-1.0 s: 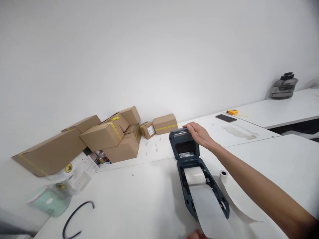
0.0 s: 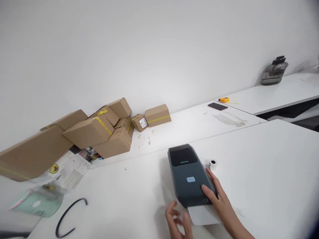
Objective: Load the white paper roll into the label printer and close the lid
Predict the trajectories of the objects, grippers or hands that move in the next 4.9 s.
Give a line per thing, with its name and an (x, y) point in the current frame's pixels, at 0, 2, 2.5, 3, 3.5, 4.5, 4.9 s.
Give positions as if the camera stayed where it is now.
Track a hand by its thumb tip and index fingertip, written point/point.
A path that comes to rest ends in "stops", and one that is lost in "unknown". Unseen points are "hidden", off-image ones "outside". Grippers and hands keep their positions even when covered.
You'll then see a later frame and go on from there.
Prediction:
dark blue label printer: (190, 177) (187, 174) (188, 175) (188, 171) (185, 166) stops
large white paper roll: (185, 167) (185, 167) (185, 167) (185, 167) (185, 167) (184, 167) (204, 152)
right hand: (204, 182)/(206, 168) (196, 190)/(189, 179) (200, 194)/(195, 177) (202, 171)/(196, 152) (178, 119)/(178, 112) (189, 177)/(180, 164) (210, 159)/(192, 145)

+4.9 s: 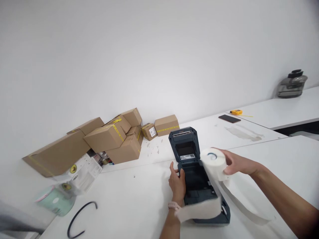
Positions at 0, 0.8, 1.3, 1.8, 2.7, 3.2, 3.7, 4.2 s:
large white paper roll: (214, 163) (222, 149) (208, 157) (208, 160) stops
small white paper roll: (225, 178) (225, 178) (225, 178) (225, 178) (198, 179) (195, 178) (195, 178) (197, 184)
left hand: (180, 169)/(173, 163) (180, 168)/(174, 163) (180, 168)/(174, 163) (180, 168)/(175, 163) (180, 170)/(175, 164) (180, 171)/(175, 165) (185, 171)/(179, 164) (191, 196)/(194, 178)
right hand: (221, 171)/(202, 156) (223, 149)/(220, 140) (212, 162)/(204, 152) (226, 174)/(218, 165) (194, 178)/(196, 179) (195, 180)/(193, 178) (197, 182)/(194, 179) (197, 184)/(196, 183)

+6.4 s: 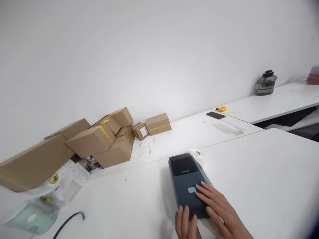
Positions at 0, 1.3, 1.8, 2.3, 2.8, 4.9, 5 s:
dark blue label printer: (189, 185) (191, 185) (189, 185) (190, 180) (187, 177) stops
right hand: (207, 207)/(196, 194) (214, 204)/(199, 196) (198, 200)/(190, 191) (209, 183)/(197, 165) (178, 134)/(176, 128) (207, 163)/(202, 150) (201, 164)/(196, 151)

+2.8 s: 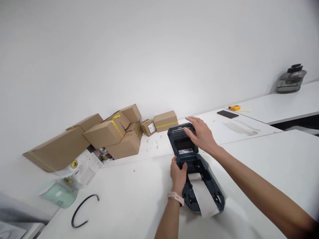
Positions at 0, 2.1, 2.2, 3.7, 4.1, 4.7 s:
dark blue label printer: (193, 171) (194, 169) (194, 170) (193, 170) (193, 170) (197, 178)
large white paper roll: (206, 153) (206, 153) (207, 155) (191, 172) (193, 171) hidden
left hand: (185, 163)/(177, 157) (179, 164)/(173, 156) (180, 164)/(173, 156) (180, 163)/(179, 158) (183, 190)/(176, 188) (179, 182)/(175, 176)
right hand: (187, 130)/(185, 124) (215, 160)/(211, 148) (209, 161)/(204, 149) (191, 180)/(184, 166) (191, 116)/(187, 114) (213, 188)/(205, 184)

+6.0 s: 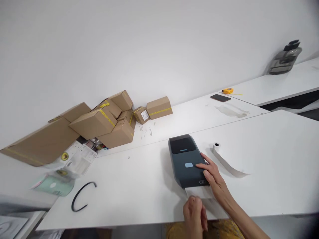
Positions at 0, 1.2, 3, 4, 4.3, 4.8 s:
dark blue label printer: (188, 163) (186, 161) (184, 154) stops
large white paper roll: hidden hidden hidden (204, 135) (198, 139) (198, 139)
left hand: (195, 196)/(202, 212) (170, 182)/(180, 187) (172, 150)/(165, 143) (171, 149)/(163, 146) stops
right hand: (204, 171)/(196, 166) (190, 174)/(185, 166) unknown

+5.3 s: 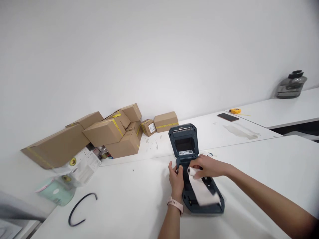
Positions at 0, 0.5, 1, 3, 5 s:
dark blue label printer: (193, 171) (193, 171) (194, 172) (196, 181) (196, 180)
left hand: (179, 165)/(172, 162) (183, 165)/(177, 161) (182, 183)/(182, 168) unknown
right hand: (198, 177)/(197, 174) (187, 173)/(186, 169) unknown

